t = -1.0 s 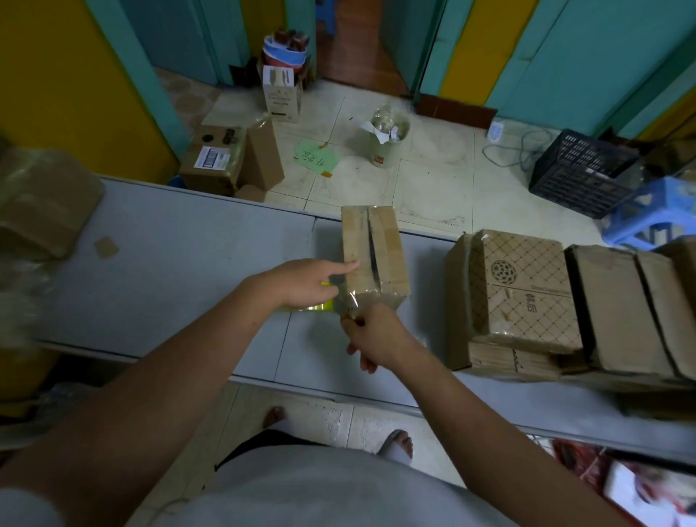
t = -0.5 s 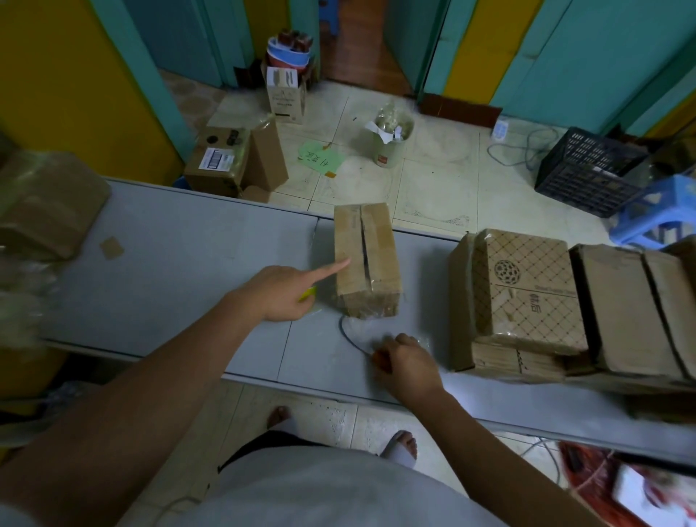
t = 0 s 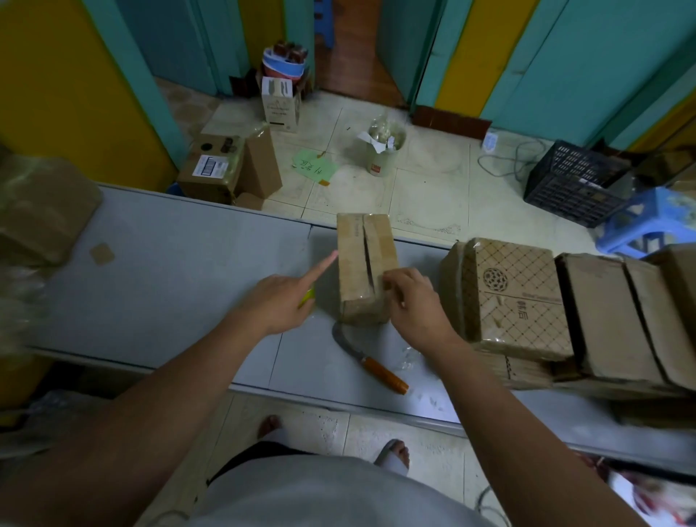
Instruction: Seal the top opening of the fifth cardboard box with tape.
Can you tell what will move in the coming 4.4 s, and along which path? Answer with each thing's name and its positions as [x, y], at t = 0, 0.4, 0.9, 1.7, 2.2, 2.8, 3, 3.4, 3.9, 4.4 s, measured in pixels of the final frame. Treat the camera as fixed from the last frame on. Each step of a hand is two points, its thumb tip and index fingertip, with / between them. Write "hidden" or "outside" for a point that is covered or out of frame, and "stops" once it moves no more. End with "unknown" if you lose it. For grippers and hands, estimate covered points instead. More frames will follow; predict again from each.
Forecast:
small brown cardboard box: [367, 266] [366, 267] [368, 268] [366, 267] [366, 267] [366, 268] [368, 272] [375, 279] stops
yellowish roll of clear tape: [301, 297] [282, 301] stops
left hand: [313, 299]/[330, 248] [305, 325]/[299, 269] [350, 322]/[341, 281] [353, 306]/[351, 289] [344, 306]/[339, 277] [339, 302]/[327, 309] [335, 303]/[329, 308] [334, 305]/[331, 309] [334, 308]/[332, 311] [329, 305]/[327, 302]
right hand: [393, 292]/[382, 279] [396, 298]/[388, 278] [402, 306]/[397, 285] [388, 307]/[389, 287] [395, 310]/[398, 284] [393, 314]/[397, 312] [389, 320]/[392, 318] [407, 314]/[397, 329] [388, 336]/[378, 304] [382, 328]/[376, 305]

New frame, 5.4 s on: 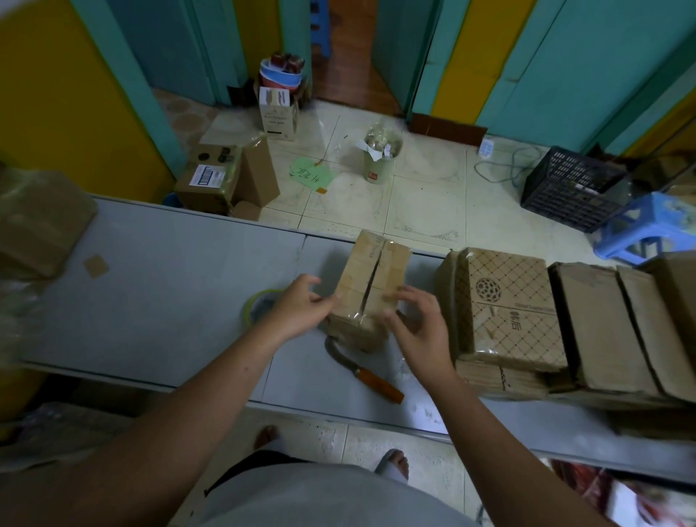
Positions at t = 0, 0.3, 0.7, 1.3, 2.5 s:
small brown cardboard box: [368, 288] [368, 289] [359, 267] [368, 268] [424, 284]
left hand: [342, 293]/[325, 282] [352, 278]/[358, 268] [381, 268]/[345, 234] [338, 260]/[356, 262] [409, 295]/[422, 271]
right hand: [384, 314]/[393, 297] [392, 284]/[397, 278] [378, 270]/[367, 264] [412, 274]/[382, 274] [413, 298]/[438, 274]

